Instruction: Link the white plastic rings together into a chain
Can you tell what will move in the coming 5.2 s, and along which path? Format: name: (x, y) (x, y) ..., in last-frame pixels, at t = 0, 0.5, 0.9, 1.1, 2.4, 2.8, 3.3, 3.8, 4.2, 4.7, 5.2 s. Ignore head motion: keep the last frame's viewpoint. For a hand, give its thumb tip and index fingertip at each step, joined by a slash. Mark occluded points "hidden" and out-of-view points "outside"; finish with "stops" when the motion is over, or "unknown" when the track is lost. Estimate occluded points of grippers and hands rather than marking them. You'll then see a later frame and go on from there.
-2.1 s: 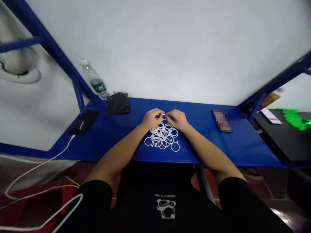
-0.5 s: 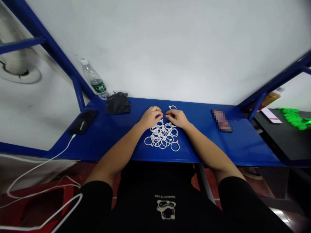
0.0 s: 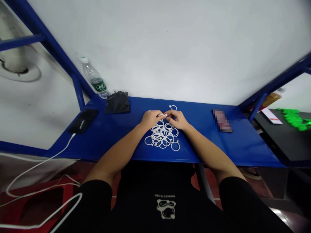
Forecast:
white plastic ring: (163, 116) (164, 115) (165, 117) (167, 113) (172, 110) (172, 110) hidden hidden hidden hidden hidden
white plastic ring: hidden hidden hidden hidden (164, 119) (164, 120) (170, 113) (172, 108) hidden hidden hidden
white plastic ring: hidden hidden hidden hidden hidden hidden (163, 120) (162, 115) (165, 115) (168, 113) (168, 113)
left hand: (165, 116)/(162, 117) (165, 115)/(165, 117) (166, 117)/(165, 119) (164, 116)/(164, 111) (164, 115)/(165, 114) (164, 117)/(166, 117) (164, 116)/(167, 112) (161, 113)/(165, 111) (164, 115)/(165, 114) (165, 117)/(166, 117) (166, 120)/(167, 119)
right hand: (167, 118)/(164, 116) (167, 117)/(165, 116) (168, 117)/(167, 117) (170, 111)/(168, 109) (168, 116)/(165, 117) (168, 117)/(167, 118) (173, 111)/(169, 108) (166, 116)/(165, 114) (168, 115)/(166, 113) (170, 117)/(167, 118) (170, 117)/(167, 119)

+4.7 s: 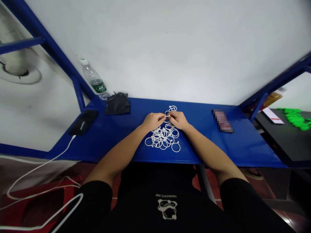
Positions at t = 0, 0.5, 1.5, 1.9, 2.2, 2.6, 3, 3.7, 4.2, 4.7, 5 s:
white plastic ring: hidden hidden (166, 123) (165, 118) (166, 118) (166, 119) (169, 115) hidden hidden hidden hidden
white plastic ring: hidden hidden hidden hidden hidden hidden hidden (161, 116) (165, 115) (167, 118) (168, 118)
left hand: (165, 118)/(166, 117) (167, 120)/(167, 120) (166, 122)/(167, 122) (166, 118)/(166, 120) (165, 118)/(165, 121) (166, 119)/(166, 121) (167, 119)/(168, 117) (160, 113)/(161, 113) (163, 113)/(162, 116) (165, 117)/(163, 119) (167, 119)/(165, 121)

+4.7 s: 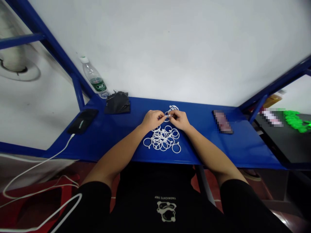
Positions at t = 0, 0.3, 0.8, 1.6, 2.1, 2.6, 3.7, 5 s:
white plastic ring: hidden hidden hidden (163, 118) (161, 115) (164, 116) (169, 114) hidden
white plastic ring: hidden hidden hidden hidden (151, 127) (151, 127) (154, 122) (167, 115)
left hand: (166, 117)/(163, 118) (167, 119)/(165, 121) (165, 117)/(165, 117) (163, 116)/(163, 118) (161, 115)/(163, 115) (162, 117)/(166, 115) (151, 121)/(154, 120) (163, 117)/(164, 116)
right hand: (169, 117)/(168, 116) (171, 118)/(169, 117) (172, 113)/(169, 111) (169, 115)/(168, 113) (165, 121)/(161, 119) (166, 123)/(163, 121) (169, 115)/(167, 115) (171, 115)/(166, 113)

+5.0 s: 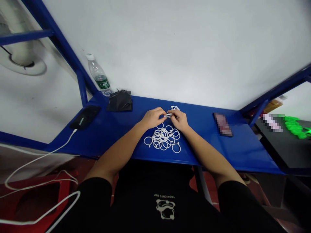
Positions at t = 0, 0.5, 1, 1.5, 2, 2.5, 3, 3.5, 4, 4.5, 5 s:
white plastic ring: (160, 126) (160, 122) (167, 118) (168, 118) (170, 113) hidden hidden hidden hidden hidden hidden
white plastic ring: hidden hidden hidden hidden hidden hidden hidden hidden hidden (167, 127) (163, 122)
left hand: (164, 117)/(165, 116) (160, 119)/(160, 120) (165, 118)/(165, 118) (165, 119)/(166, 120) (166, 124)/(167, 122) (162, 116)/(162, 111) (164, 117)/(167, 116) (163, 115)/(165, 114) (162, 113)/(164, 109) (165, 125)/(165, 127) (163, 121)/(163, 123)
right hand: (172, 115)/(167, 113) (172, 112)/(170, 111) (169, 118)/(165, 117) (172, 119)/(170, 120) (175, 113)/(171, 110) (169, 124)/(168, 122) (170, 119)/(171, 120) (168, 118)/(169, 119) (170, 115)/(168, 114) (170, 115)/(168, 116) (166, 120)/(165, 119)

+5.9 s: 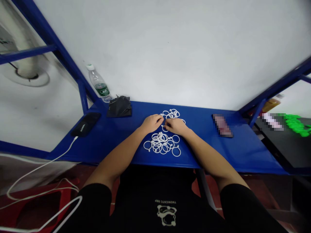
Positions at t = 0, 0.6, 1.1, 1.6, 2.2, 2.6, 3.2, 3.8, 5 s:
white plastic ring: (165, 126) (165, 125) (164, 123) (176, 115) hidden hidden hidden hidden hidden
left hand: (162, 119)/(163, 121) (163, 122)/(165, 121) (160, 123)/(162, 123) (164, 135)/(162, 131) (163, 121)/(164, 119) (165, 122)/(165, 122) (164, 122)/(164, 120) (163, 125)/(163, 124) (165, 124)/(167, 123)
right hand: (165, 126)/(166, 126) (165, 123)/(165, 123) (163, 125)/(163, 126) (173, 114)/(173, 112) (166, 121)/(165, 120) (168, 123)/(167, 123) (173, 117)/(170, 113) (165, 122)/(165, 123) (169, 123)/(168, 124)

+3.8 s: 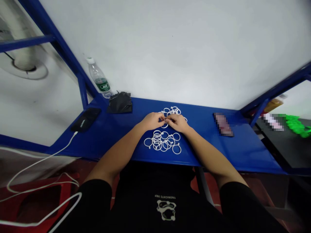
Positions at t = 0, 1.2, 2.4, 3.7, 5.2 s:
white plastic ring: hidden hidden (157, 132) (165, 123) (173, 115)
left hand: (164, 122)/(164, 122) (166, 122)/(168, 121) (165, 119)/(165, 120) (163, 121)/(165, 121) (172, 135)/(174, 135)
right hand: (166, 120)/(166, 121) (170, 120)/(169, 122) (170, 120)/(169, 121) (166, 121)/(166, 121) (173, 114)/(169, 113)

